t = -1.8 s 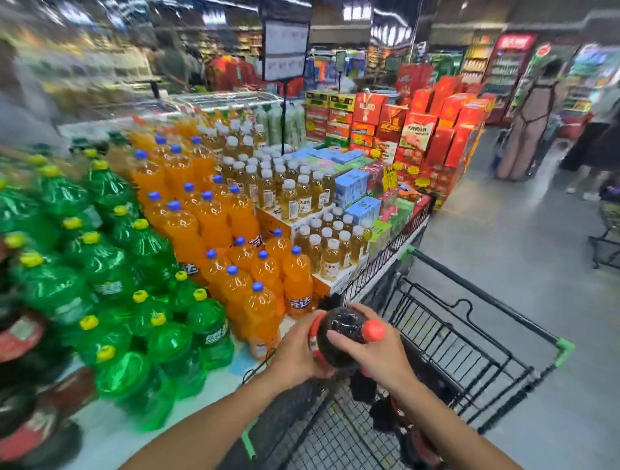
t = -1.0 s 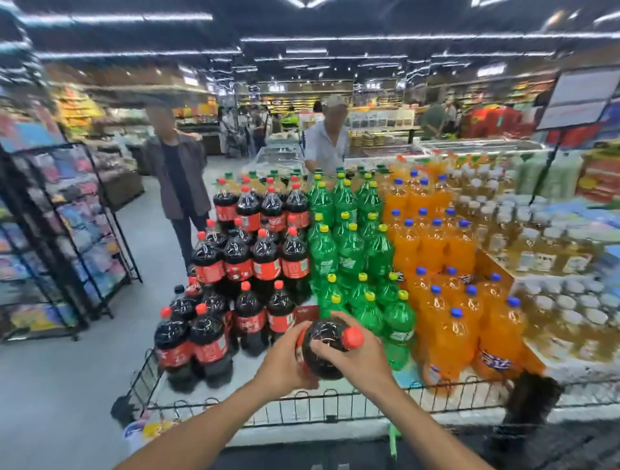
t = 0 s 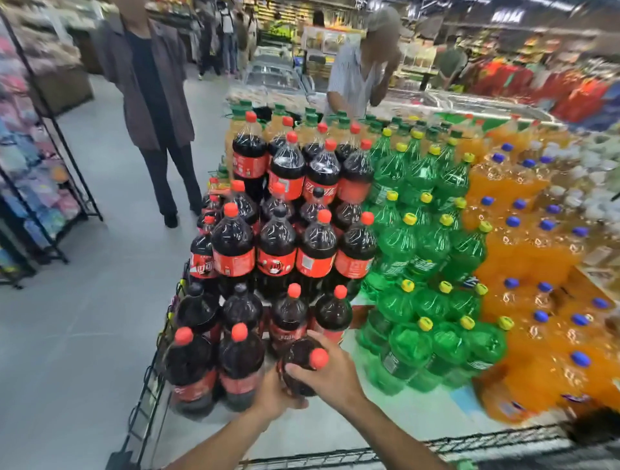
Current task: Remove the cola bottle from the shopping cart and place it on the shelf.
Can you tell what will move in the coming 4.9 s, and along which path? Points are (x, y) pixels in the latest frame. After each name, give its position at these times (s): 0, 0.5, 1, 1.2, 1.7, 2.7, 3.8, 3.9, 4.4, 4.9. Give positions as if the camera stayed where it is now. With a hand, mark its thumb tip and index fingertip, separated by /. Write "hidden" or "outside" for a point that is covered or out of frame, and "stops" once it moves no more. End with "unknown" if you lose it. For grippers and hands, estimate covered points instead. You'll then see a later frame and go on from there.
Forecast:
red-capped cola bottle: (302, 366) (292, 365) (291, 355) (287, 355) (292, 358) stops
left hand: (312, 412)/(300, 374) (297, 405)/(289, 383) (304, 392)/(299, 381) (305, 390)/(299, 385) (352, 411)/(340, 386) outside outside outside outside outside
right hand: (286, 371)/(300, 335) (276, 360)/(292, 339) (280, 354)/(286, 344) (273, 354)/(290, 329) (359, 387)/(361, 357) outside outside outside outside outside

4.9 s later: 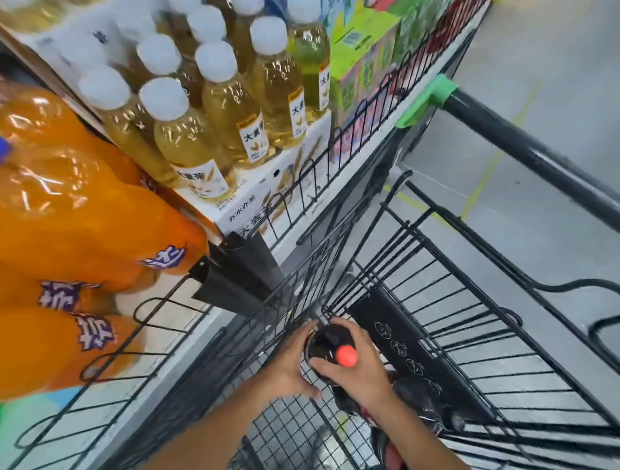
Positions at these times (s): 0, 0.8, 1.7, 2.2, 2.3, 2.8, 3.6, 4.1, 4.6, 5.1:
red-capped cola bottle: (330, 353) (333, 351) hidden hidden hidden hidden outside outside outside outside
left hand: (328, 399)/(317, 322) (337, 368)/(333, 345) unknown

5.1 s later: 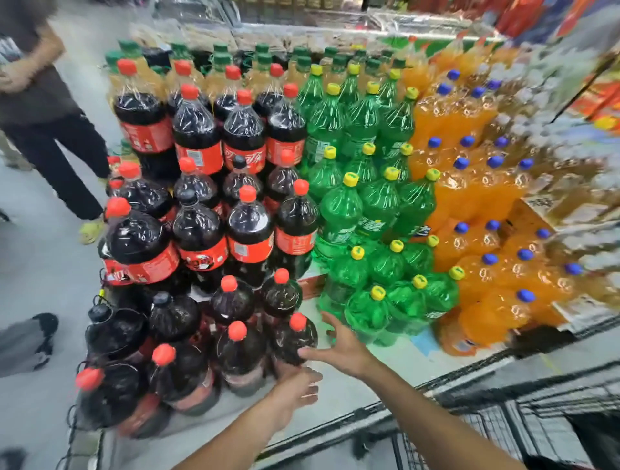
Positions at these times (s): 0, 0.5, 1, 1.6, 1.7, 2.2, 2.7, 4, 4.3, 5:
left hand: (322, 380)/(315, 372) (481, 410)/(465, 352) outside outside outside outside outside/(602, 452) outside/(594, 464) outside outside
right hand: (299, 358)/(322, 314) (515, 410)/(525, 366) outside outside outside outside outside outside outside outside

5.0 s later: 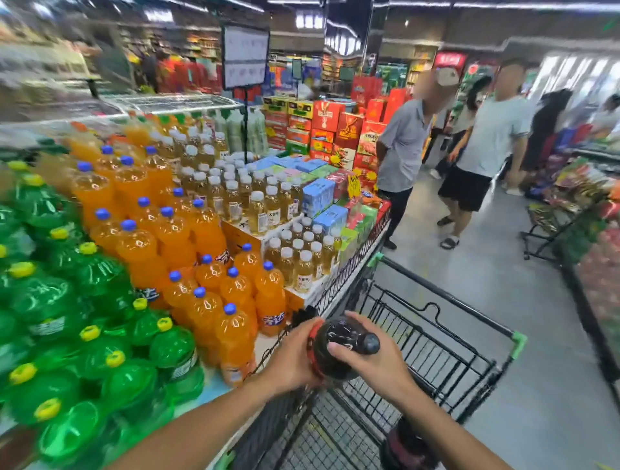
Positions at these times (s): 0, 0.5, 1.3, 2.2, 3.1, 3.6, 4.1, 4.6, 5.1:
black-capped cola bottle: (338, 348) (235, 433) outside outside outside hidden hidden hidden hidden
left hand: (333, 383)/(327, 325) outside/(212, 395) outside outside outside unknown
right hand: (328, 351)/(341, 315) (221, 469)/(229, 384) unknown

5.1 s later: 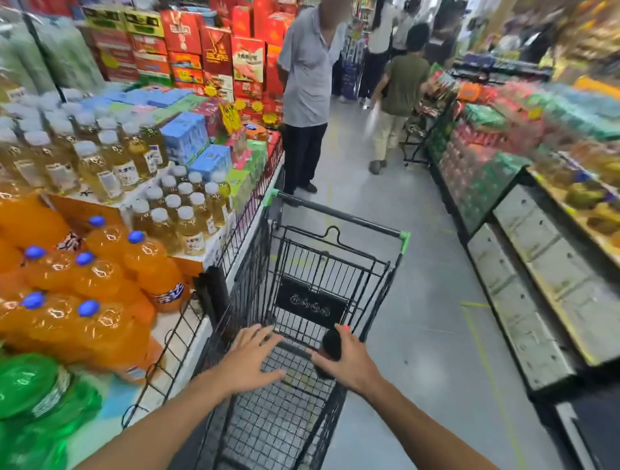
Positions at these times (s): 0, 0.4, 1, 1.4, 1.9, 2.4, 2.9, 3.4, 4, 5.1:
red-capped cola bottle: (334, 347) (335, 336) (318, 338) (312, 337) (308, 342) (298, 317) (245, 317) (137, 384) outside hidden
left hand: (291, 372)/(285, 333) (310, 349)/(303, 325) (315, 362)/(304, 341) (312, 366)/(298, 342) (319, 362)/(309, 348) (308, 338)/(291, 309) (259, 356)/(231, 299) (149, 438)/(105, 345) outside unknown
right hand: (308, 354)/(336, 323) (323, 332)/(347, 322) (308, 341)/(318, 326) (304, 338)/(310, 324) (297, 330)/(304, 319) (295, 302)/(299, 295) (242, 291)/(246, 289) (142, 357)/(145, 324) unknown

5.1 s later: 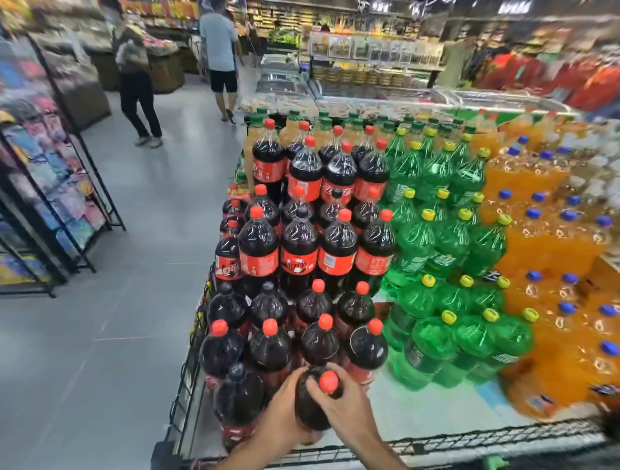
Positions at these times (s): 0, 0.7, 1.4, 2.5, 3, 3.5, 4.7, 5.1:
red-capped cola bottle: (318, 398) (302, 396) (300, 399) (299, 388) stops
left hand: (324, 437)/(309, 371) (317, 419)/(276, 365) (288, 435)/(287, 398) outside/(29, 318) outside outside (164, 184)/(184, 177) (206, 194)/(225, 191)
right hand: (305, 387)/(319, 371) (283, 384)/(298, 373) (285, 398)/(296, 382) (141, 341)/(147, 298) outside (6, 203)/(47, 178) (173, 205)/(193, 196) (202, 211)/(226, 213)

